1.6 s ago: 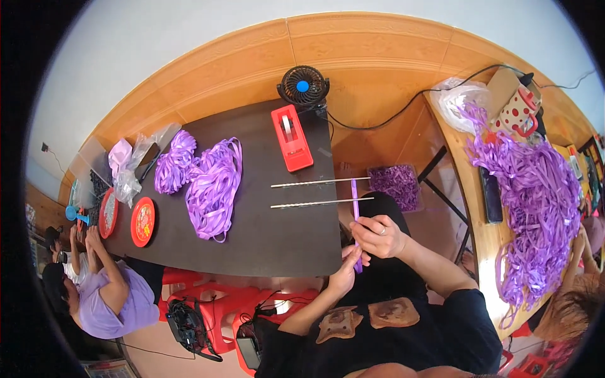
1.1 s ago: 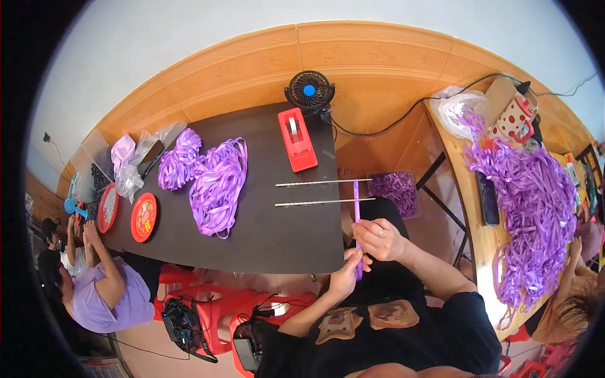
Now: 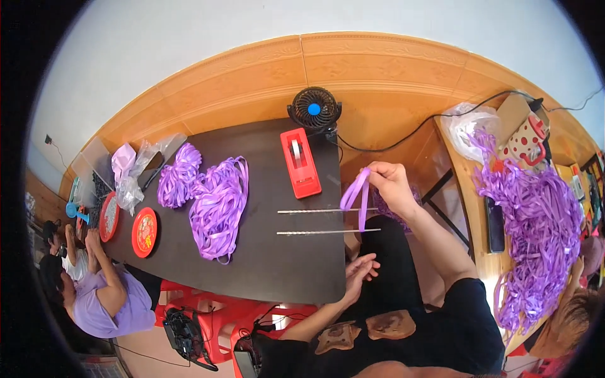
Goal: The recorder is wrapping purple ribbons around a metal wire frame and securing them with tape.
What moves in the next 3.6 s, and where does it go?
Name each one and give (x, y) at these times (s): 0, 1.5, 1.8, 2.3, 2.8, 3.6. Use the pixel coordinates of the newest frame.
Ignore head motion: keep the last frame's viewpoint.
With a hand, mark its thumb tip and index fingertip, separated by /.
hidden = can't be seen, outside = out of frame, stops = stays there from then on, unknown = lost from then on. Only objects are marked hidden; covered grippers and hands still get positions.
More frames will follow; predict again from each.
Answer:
purple satin ribbon: (361, 189) (358, 226) (357, 226) (359, 242) (360, 241) (362, 245)
left hand: (368, 263)/(374, 256) (358, 218)/(357, 209) (359, 241)/(365, 239) (360, 267)/(365, 264) (359, 280)/(361, 280) (363, 289)/(364, 284)
right hand: (365, 175)/(361, 180) (353, 219)/(349, 219) (358, 250)/(354, 247) (367, 259)/(364, 258) (361, 262)/(359, 265) (370, 282)/(364, 274)

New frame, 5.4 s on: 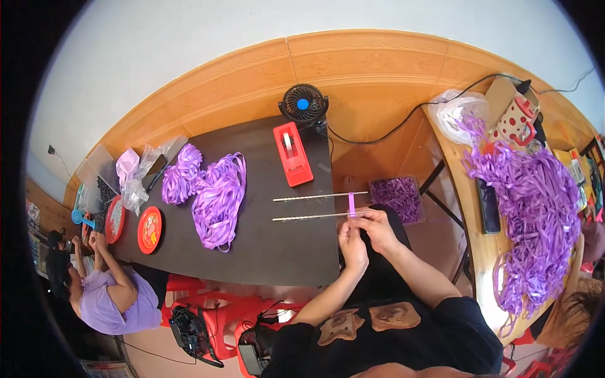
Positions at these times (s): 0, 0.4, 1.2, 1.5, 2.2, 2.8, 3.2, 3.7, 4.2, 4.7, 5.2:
purple satin ribbon: (352, 206) (352, 205) (352, 208) (353, 208) (356, 219) (355, 219) (355, 219) (352, 208) (353, 210) (353, 219) (352, 210)
piece of clear tape: hidden hidden hidden (324, 167) (296, 159) (305, 176) (318, 166) (350, 198) (352, 203) hidden hidden
left hand: (354, 224)/(359, 222) (346, 226)/(349, 214) (327, 207)/(358, 211) (327, 208)/(358, 212) (332, 208)/(357, 213) (336, 210)/(354, 209) (333, 209)/(358, 210) (331, 212)/(358, 214) (330, 214)/(357, 215) (329, 214)/(356, 216) (334, 215)/(356, 215)
right hand: (354, 221)/(350, 217) (352, 218)/(347, 221) (383, 212)/(381, 211) (333, 178)/(330, 175) (295, 157)/(297, 160) (307, 178)/(309, 179) (319, 180)/(321, 181) (356, 203)/(360, 205) (356, 207)/(357, 208) (351, 208)/(357, 205) (349, 207)/(358, 206)

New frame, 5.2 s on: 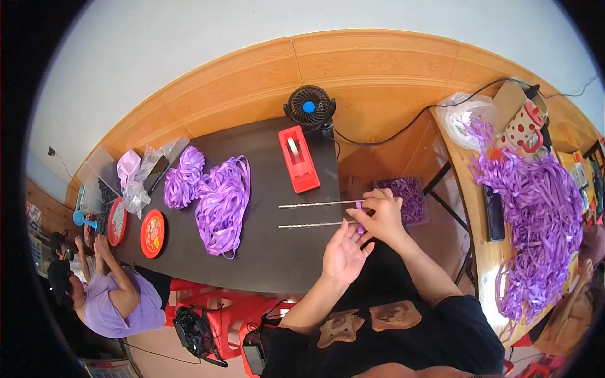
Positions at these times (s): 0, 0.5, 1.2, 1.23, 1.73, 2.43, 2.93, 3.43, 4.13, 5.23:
purple satin ribbon: hidden hidden hidden hidden hidden hidden hidden hidden (231, 196) (144, 124)
left hand: (341, 222)/(363, 222) (339, 224)/(364, 222) (339, 226)/(366, 223) (339, 226)/(366, 223) (341, 224)/(366, 220) (338, 222)/(366, 220) (338, 222)/(366, 221) (364, 244)/(380, 237) (238, 192)/(237, 190) (91, 100)/(92, 92)
right hand: (355, 213)/(365, 212) (367, 213)/(363, 215) (352, 215)/(345, 211) (355, 214)/(348, 207) (360, 211)/(359, 186) (374, 189)/(347, 189) (364, 214)/(354, 197) (369, 202)/(357, 194) (411, 223)/(408, 221) (415, 231)/(413, 228)

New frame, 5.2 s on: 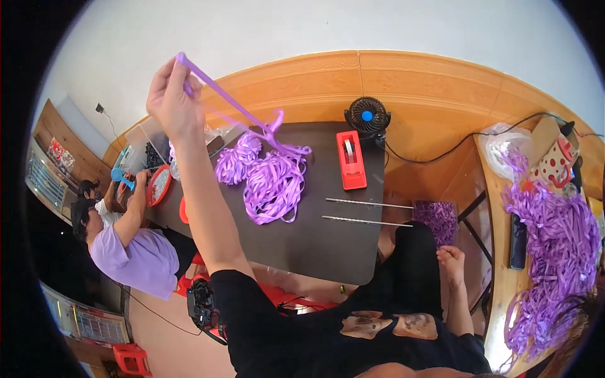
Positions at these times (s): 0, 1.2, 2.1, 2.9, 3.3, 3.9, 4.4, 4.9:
purple satin ribbon: (225, 96) (242, 88) (383, 281) (425, 250) (421, 262) (416, 243) (412, 223) (403, 214)
left hand: (179, 62)/(180, 56) (211, 62)/(215, 58) (414, 233)/(424, 220) (427, 253)/(427, 249) (415, 263)/(421, 258) (414, 253)/(420, 251) (411, 240)/(415, 236) (404, 230)/(408, 225)
right hand: (443, 250)/(442, 247) (445, 245)/(442, 242) (438, 245)/(436, 222) (419, 266)/(425, 239) (434, 251)/(432, 241) (428, 236)/(424, 227) (418, 214)/(416, 203) (404, 204)/(401, 195)

